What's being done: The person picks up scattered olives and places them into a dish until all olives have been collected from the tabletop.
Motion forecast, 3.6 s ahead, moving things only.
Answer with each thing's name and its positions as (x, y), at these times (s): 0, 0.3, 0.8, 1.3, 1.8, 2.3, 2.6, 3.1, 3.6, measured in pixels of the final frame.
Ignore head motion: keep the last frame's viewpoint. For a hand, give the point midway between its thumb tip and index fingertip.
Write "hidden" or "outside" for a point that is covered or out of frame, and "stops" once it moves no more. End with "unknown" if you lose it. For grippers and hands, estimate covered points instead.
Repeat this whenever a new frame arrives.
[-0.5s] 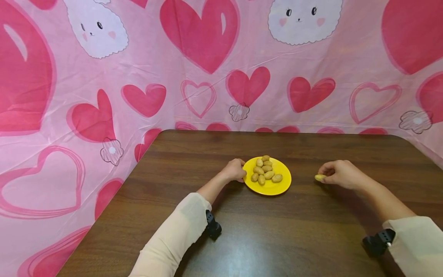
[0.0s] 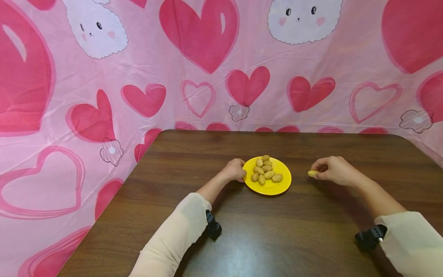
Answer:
yellow-green olive: (313, 174) (307, 173) (298, 174) (286, 176) (279, 180) (277, 182) (275, 182) stops
right hand: (315, 176) (309, 176) (299, 176) (288, 178) (280, 182) (278, 184) (276, 185) stops

